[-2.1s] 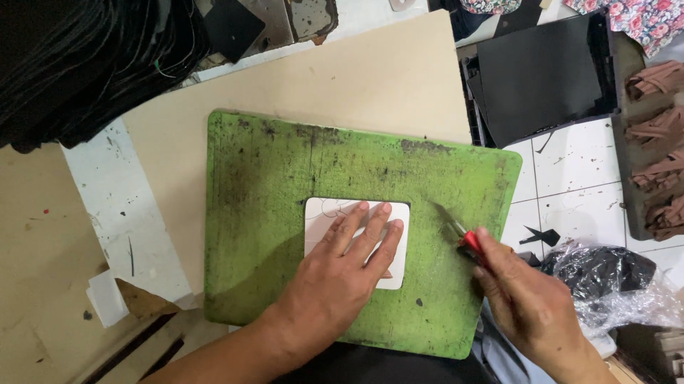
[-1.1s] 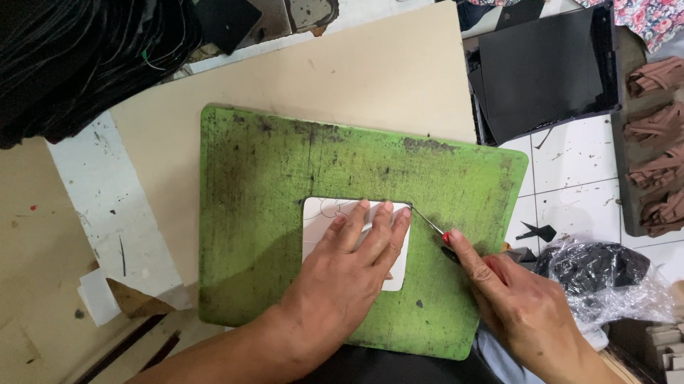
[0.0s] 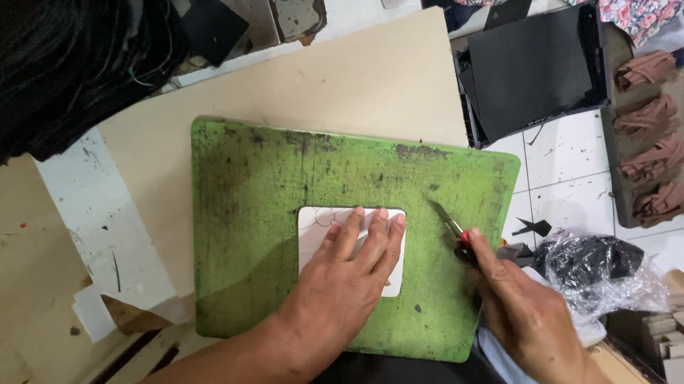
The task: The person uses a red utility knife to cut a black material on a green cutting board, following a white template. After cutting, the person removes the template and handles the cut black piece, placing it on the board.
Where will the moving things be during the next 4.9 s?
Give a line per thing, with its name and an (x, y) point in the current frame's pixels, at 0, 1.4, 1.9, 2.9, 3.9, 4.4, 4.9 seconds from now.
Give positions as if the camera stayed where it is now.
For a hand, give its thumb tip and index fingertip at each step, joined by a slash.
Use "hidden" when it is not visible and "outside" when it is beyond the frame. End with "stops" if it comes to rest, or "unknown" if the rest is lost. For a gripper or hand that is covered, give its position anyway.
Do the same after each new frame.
red utility knife: (467, 239) (429, 261) (433, 260) (436, 256) (434, 258) (435, 262) (454, 237)
right hand: (478, 286)/(476, 237) (446, 317)/(437, 259) (458, 337)/(442, 260) (456, 307)/(447, 256) (452, 307)/(443, 258) (470, 329)/(441, 263) (485, 277)/(458, 234)

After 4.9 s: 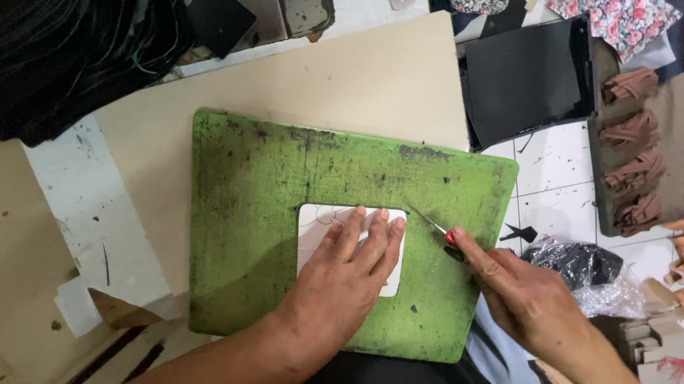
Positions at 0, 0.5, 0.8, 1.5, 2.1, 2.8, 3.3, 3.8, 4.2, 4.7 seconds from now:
red utility knife: (453, 239) (454, 226) (454, 228) (453, 228) (457, 242) (435, 251) (435, 254) (432, 257) (483, 248) (427, 203)
white template card: (351, 249) (351, 249) (351, 249) (351, 249) (351, 249) (351, 249) (351, 249) (351, 249) (350, 249) (246, 251)
left hand: (375, 265)/(398, 225) (378, 271)/(402, 220) (380, 269)/(403, 219) (381, 269)/(403, 218) (376, 264)/(397, 221) (376, 266)/(396, 223) (375, 263)/(395, 222) (375, 266)/(396, 223) (357, 306)/(378, 220) (275, 301)/(247, 213)
right hand: (482, 279)/(458, 236) (498, 258)/(452, 219) (510, 264)/(453, 220) (519, 259)/(451, 219) (479, 293)/(470, 242) (455, 299)/(446, 252) (457, 300)/(445, 254) (458, 320)/(438, 258) (474, 276)/(510, 226) (421, 228)/(439, 222)

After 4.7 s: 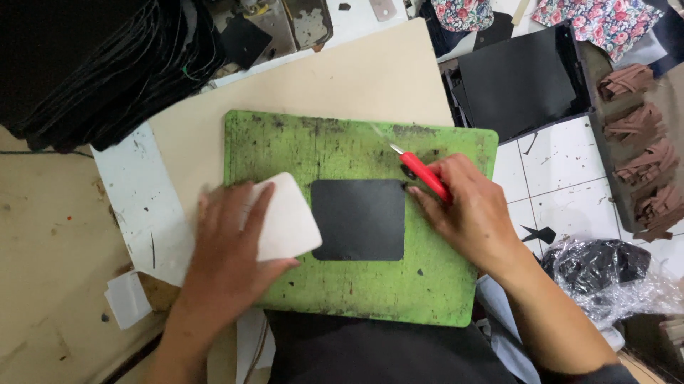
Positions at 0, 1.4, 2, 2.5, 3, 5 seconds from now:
red utility knife: (417, 169) (474, 153) (461, 149) (463, 165) (533, 167) (621, 148)
white template card: (269, 222) (237, 219) stops
small black rounded square piece: (358, 220) (361, 234) (369, 195) (388, 170) (468, 142) (564, 164)
left hand: (296, 267)/(269, 183) (351, 225)/(336, 208) (335, 241)/(336, 251) (321, 188)/(319, 190) (347, 198)/(345, 222) unknown
right hand: (415, 190)/(429, 183) (420, 185)/(430, 193) (415, 184)/(425, 155) (439, 192)/(446, 168) (511, 182)/(526, 156) (601, 153)/(598, 164)

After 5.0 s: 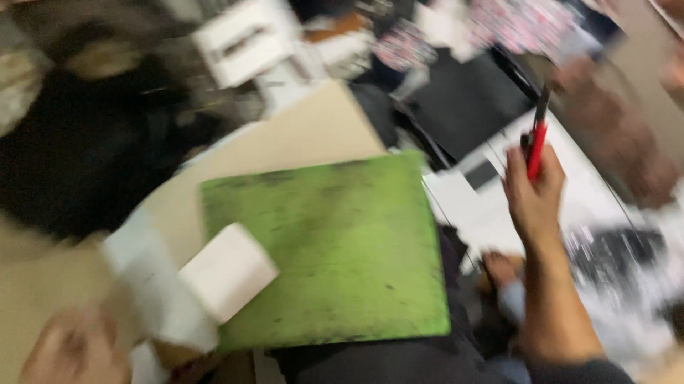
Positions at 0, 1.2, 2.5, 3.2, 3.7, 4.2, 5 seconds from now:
red utility knife: (537, 139) (403, 123) (281, 90) stops
white template card: (228, 273) (228, 273) (205, 276) (257, 54) (247, 59) stops
green cutting board: (326, 254) (333, 209) (291, 206) stops
black leather panel: hidden (54, 124) outside (148, 287) (197, 253) (260, 239) (277, 229)
right hand: (510, 148)/(513, 157) (387, 142)/(400, 135) (215, 283)/(155, 244) (294, 66)/(290, 53) (271, 232)/(268, 222) (304, 205)/(302, 201) (325, 180)/(338, 187)

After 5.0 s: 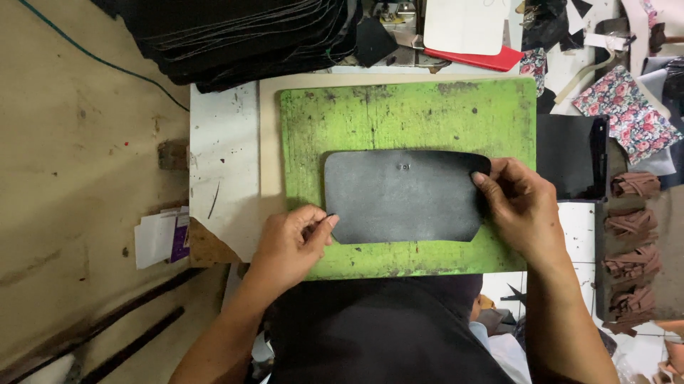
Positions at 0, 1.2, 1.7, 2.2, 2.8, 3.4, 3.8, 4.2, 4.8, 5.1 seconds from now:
black leather panel: outside outside outside outside (412, 186) (404, 193) stops
left hand: (336, 221)/(327, 239) (225, 188)/(216, 203) outside (168, 4)/outside (342, 209)/(306, 222) (337, 210)/(319, 227) (336, 211)/(310, 227) stops
right hand: (479, 177)/(493, 192) (436, 220)/(449, 187) (416, 236)/(434, 191) (444, 234)/(461, 197) (469, 201)/(472, 196) (467, 212)/(500, 227) (466, 214)/(498, 227) (465, 214)/(495, 232) (465, 214)/(493, 232) (466, 214)/(492, 226)

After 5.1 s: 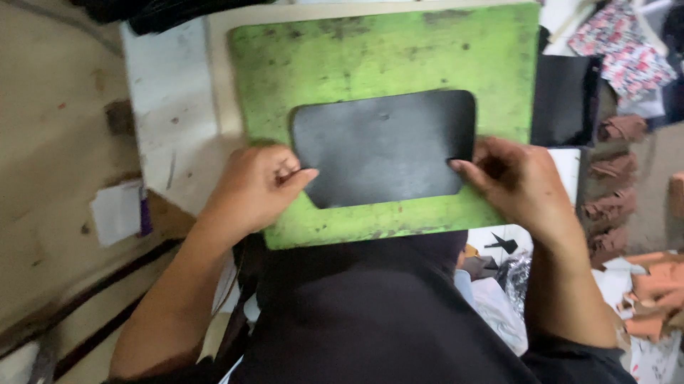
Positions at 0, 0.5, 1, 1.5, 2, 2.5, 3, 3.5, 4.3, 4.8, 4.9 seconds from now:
black leather panel: (385, 148) (388, 146) (382, 153) (399, 186) (399, 186) (399, 186) (399, 186) (399, 186) (399, 186) hidden hidden
black leather panel: hidden hidden hidden outside outside outside outside (368, 119) (391, 134) (387, 138) (388, 140)
left hand: (315, 173)/(288, 186) (306, 173)/(295, 179) (334, 164)/(316, 135) (343, 171)/(318, 112) outside outside outside (254, 138)/(227, 112) (303, 164)/(301, 184) (307, 166)/(304, 171) (307, 167)/(304, 172)
right hand: (456, 166)/(484, 178) (458, 168)/(478, 177) (427, 160)/(456, 107) (429, 140)/(457, 81) (469, 200)/(500, 159) (409, 234)/(397, 207) (422, 239)/(416, 201) (447, 191)/(451, 191) (489, 142)/(519, 165) (463, 145)/(480, 155) (464, 150)/(481, 160)

